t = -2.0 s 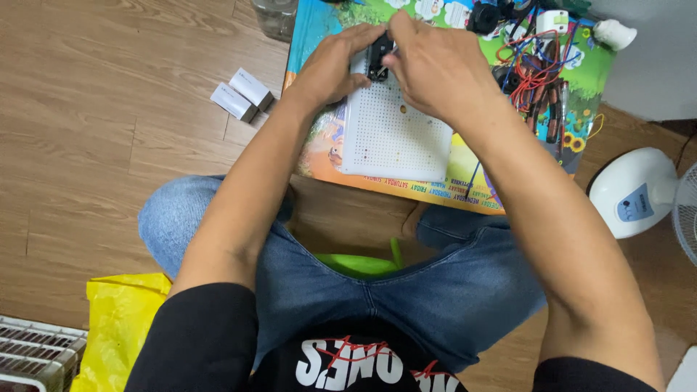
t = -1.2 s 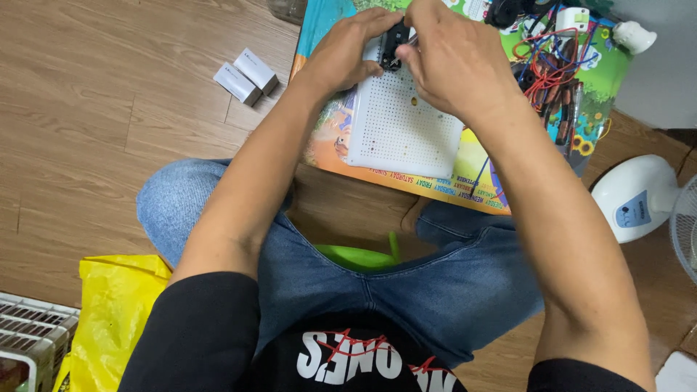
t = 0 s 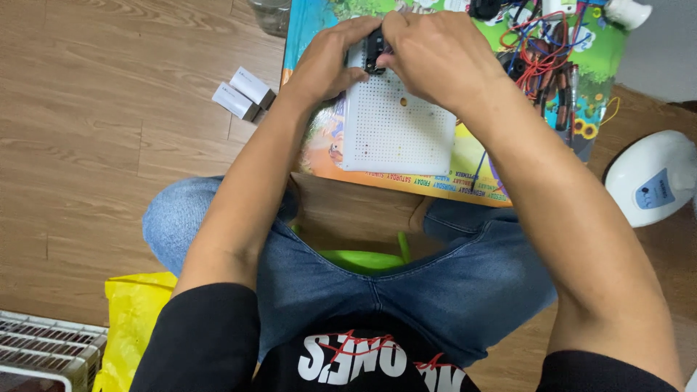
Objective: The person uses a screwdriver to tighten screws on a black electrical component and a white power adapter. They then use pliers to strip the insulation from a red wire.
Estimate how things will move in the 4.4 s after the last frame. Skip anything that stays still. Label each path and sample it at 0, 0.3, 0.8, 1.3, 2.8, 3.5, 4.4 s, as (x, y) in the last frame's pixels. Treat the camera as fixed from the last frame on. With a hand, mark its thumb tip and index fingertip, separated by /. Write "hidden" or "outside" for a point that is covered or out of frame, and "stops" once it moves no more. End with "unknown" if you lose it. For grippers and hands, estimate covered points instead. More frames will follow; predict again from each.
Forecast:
screwdriver with translucent dark red handle: hidden hidden hidden (394, 52) (394, 52) (498, 49) outside
left hand: (368, 82)/(383, 17) (365, 80)/(378, 19) (365, 79)/(378, 18) (365, 80)/(378, 18) (366, 79)/(378, 19) (366, 77)/(377, 6) (389, 45)/(366, 74)
right hand: (380, 57)/(406, 36) (382, 59)/(406, 11) (381, 65)/(410, 47) (380, 62)/(406, 46) (378, 61)/(406, 53) (482, 28)/(488, 41) outside

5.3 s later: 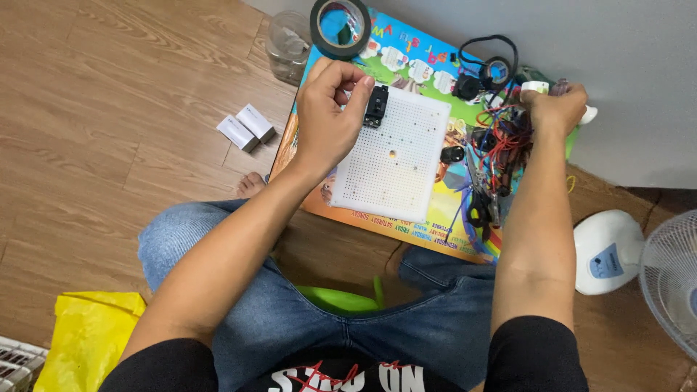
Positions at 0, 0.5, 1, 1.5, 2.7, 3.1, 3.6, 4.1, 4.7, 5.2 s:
screwdriver with translucent dark red handle: (559, 89) (523, 178) (503, 208) (492, 210) (489, 214) (486, 211) (565, 206) (498, 208) stops
white power adapter with green switch: (534, 90) (488, 157) (447, 175) (447, 179) (439, 170) (439, 169) (436, 161) (438, 168) (437, 168) (439, 173)
left hand: (368, 79)/(366, 88) (434, 196)/(445, 127) (436, 207)/(459, 143) (438, 209)/(459, 151) (420, 163)/(444, 151) (417, 160)/(443, 152) (421, 157)/(444, 154) (422, 160)/(440, 158) (421, 158)/(441, 155) (423, 166)/(441, 161)
right hand: (520, 93)/(554, 91) (477, 175)/(504, 144) (445, 197)/(483, 156) (439, 195)/(476, 156) (451, 190)/(481, 165) (469, 185)/(478, 180) (606, 219)/(558, 190) (482, 213)/(478, 192) (476, 213)/(472, 193) (485, 210)/(475, 191)

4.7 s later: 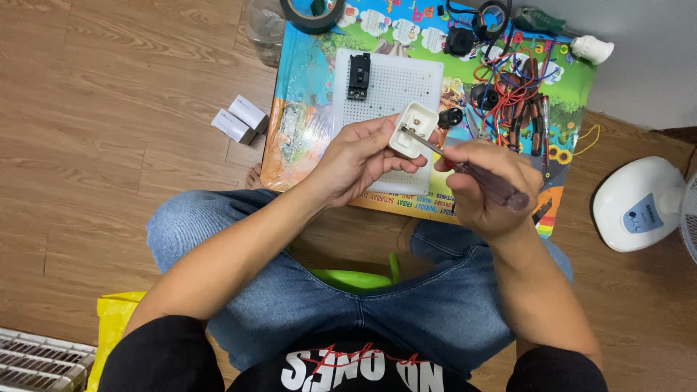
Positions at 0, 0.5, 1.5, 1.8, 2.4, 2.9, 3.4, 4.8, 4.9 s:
screwdriver with translucent dark red handle: (464, 167) (467, 166) (472, 158) (555, 139) (509, 154) (502, 140) (500, 143) (503, 149) (499, 149)
left hand: (392, 121)/(418, 116) (395, 130)/(419, 123) (405, 151)/(413, 108) (398, 147)/(410, 108) (399, 148)/(410, 100) (395, 142)/(403, 94) (392, 143)/(399, 93) stops
right hand: (444, 172)/(443, 151) (450, 168)/(444, 148) (437, 137)/(440, 139) (578, 147)/(540, 119) (517, 154)/(534, 146) (558, 150)/(557, 130) (537, 153)/(557, 122) (530, 155)/(568, 118) (547, 146)/(537, 132)

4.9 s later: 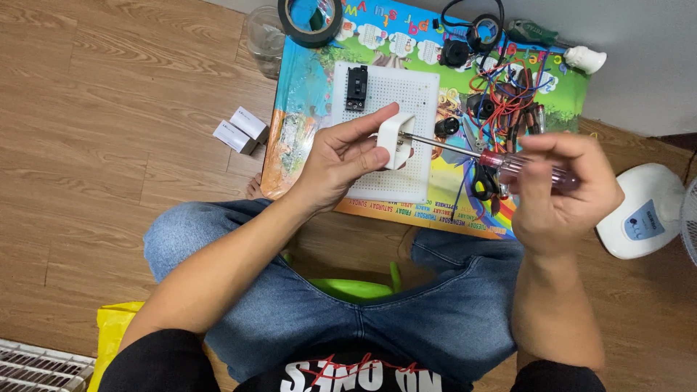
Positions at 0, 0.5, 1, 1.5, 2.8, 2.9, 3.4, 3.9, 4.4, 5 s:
screwdriver with translucent dark red handle: (492, 159) (495, 159) (490, 165) (501, 172) (477, 177) (476, 175) (477, 168) (480, 172) (478, 173) (475, 161)
right hand: (538, 156)/(529, 142) (516, 161)/(553, 135) (521, 156)/(520, 146) (507, 166)/(523, 165) (502, 171)/(493, 169) (484, 178)/(505, 162) (477, 179)/(510, 149) (488, 178)/(502, 156) (495, 179)/(500, 159) (509, 159)/(491, 152)

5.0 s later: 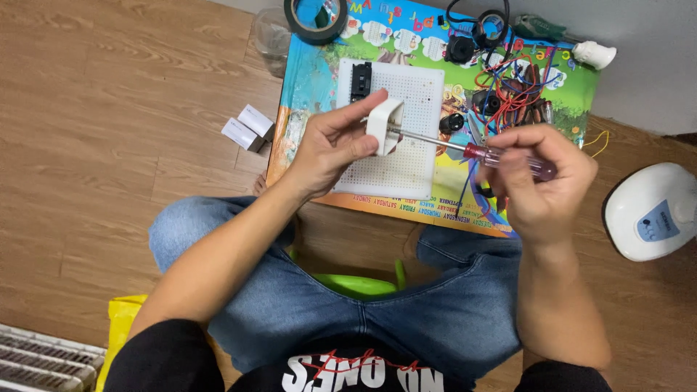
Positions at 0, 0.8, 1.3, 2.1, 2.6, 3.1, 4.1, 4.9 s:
screwdriver with translucent dark red handle: (475, 151) (476, 137) (567, 121) (529, 106) (545, 100) (563, 93) (543, 110) (532, 109)
white power adapter with green switch: (384, 126) (383, 116) (387, 119) (388, 139) (382, 140) (382, 140) (381, 140) (391, 139)
left hand: (376, 145)/(382, 96) (375, 130)/(380, 84) (372, 130)/(382, 91) (385, 159)/(393, 123) (380, 160)/(384, 120) (381, 160)/(381, 118) (380, 162)/(381, 115) (382, 124)/(387, 108)
right hand: (508, 148)/(492, 143) (491, 135)/(493, 128) (605, 114)/(605, 114) (506, 113)/(521, 119) (490, 113)/(513, 118) (531, 102)/(546, 103) (515, 120)/(528, 126) (505, 119)/(521, 121)

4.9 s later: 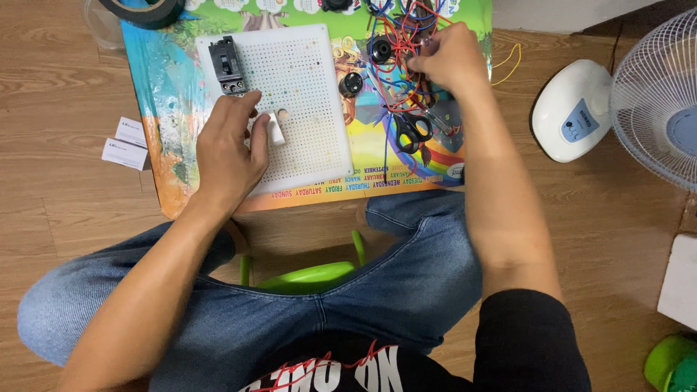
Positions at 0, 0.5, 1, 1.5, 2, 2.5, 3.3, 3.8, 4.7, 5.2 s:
screwdriver with translucent dark red handle: (430, 48) (439, 41) (445, 43) (430, 41) (413, 55) (417, 53) (348, 122) (356, 117) (357, 111) (352, 138)
short red wire: hidden hidden hidden hidden (406, 67) (395, 83) (297, 146) (310, 145) (305, 152) (275, 134)
tangle of red and blue wires: (404, 48) (405, 44) (406, 44) (403, 45) (403, 40) (390, 34) stops
left hand: (260, 116)/(259, 96) (265, 118)/(262, 101) (268, 120)/(264, 101) (272, 122)/(267, 102) (271, 122)/(267, 103) (286, 128)/(289, 120) (298, 140)/(306, 131) (298, 144)/(317, 143) (306, 156)/(314, 140) (283, 137)/(285, 128)
right hand: (407, 65)/(423, 63) (416, 54)/(429, 59) (423, 59)/(429, 63) (415, 54)/(416, 55) (404, 70)/(410, 76) (391, 78)/(393, 77) (298, 133)/(294, 117) (312, 134)/(317, 128) (312, 119)/(320, 115) (310, 145)/(308, 143)

